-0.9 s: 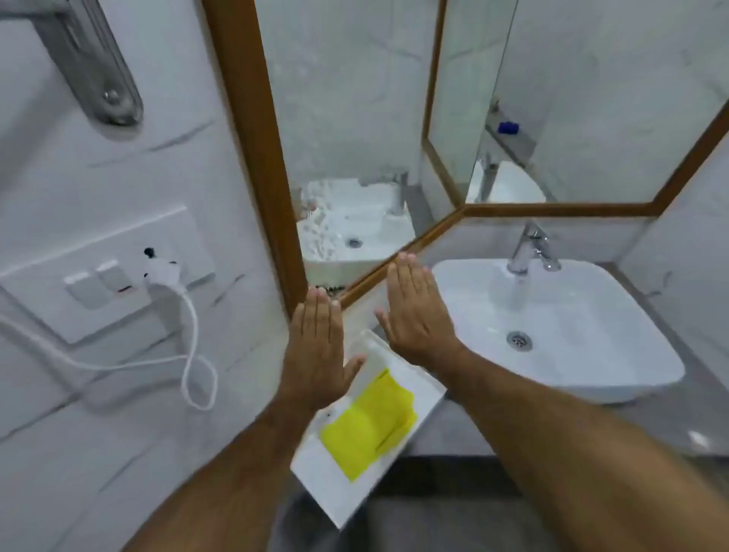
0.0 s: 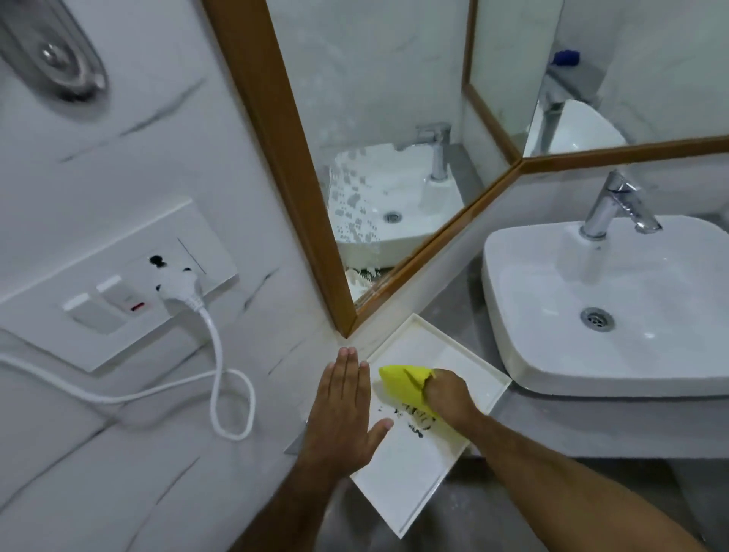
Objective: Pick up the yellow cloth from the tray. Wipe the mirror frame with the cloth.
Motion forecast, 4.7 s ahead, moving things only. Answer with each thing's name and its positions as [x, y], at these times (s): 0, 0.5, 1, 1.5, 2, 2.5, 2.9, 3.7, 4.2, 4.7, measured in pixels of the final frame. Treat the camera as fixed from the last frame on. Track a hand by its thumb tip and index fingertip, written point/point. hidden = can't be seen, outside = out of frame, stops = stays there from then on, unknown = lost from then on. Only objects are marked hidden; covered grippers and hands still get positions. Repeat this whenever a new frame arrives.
yellow cloth: [408, 385] outside hidden hidden hidden hidden outside [378, 56] [389, 186] [380, 184]
left hand: [391, 413]/[361, 361] [400, 90]/outside unknown
right hand: [426, 385]/[426, 395] outside unknown

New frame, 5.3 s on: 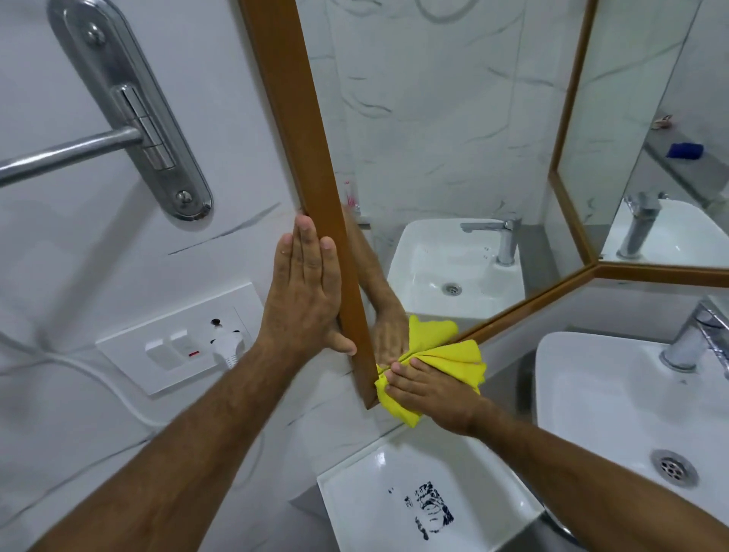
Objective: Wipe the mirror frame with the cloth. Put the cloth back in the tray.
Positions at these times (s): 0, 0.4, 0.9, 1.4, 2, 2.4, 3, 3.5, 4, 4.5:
yellow cloth: [431, 376] [453, 396] [394, 86] outside [405, 50] [404, 248] [412, 369] [454, 399] [439, 514] [436, 506]
left hand: [369, 352]/[318, 224] [359, 360]/[320, 223] [360, 161]/outside [342, 182]/outside [357, 213]/[264, 16] [361, 317]/[306, 164] [369, 383]/[328, 263] [382, 467]/[349, 353] outside/[360, 509] outside/[389, 501]
right hand: [418, 391]/[390, 385] [405, 373]/[408, 375] [417, 18]/outside outside [345, 84]/[346, 10] [387, 279]/[363, 259] [410, 378]/[386, 372] [437, 414]/[418, 404] outside/[417, 535] [463, 527]/[466, 505]

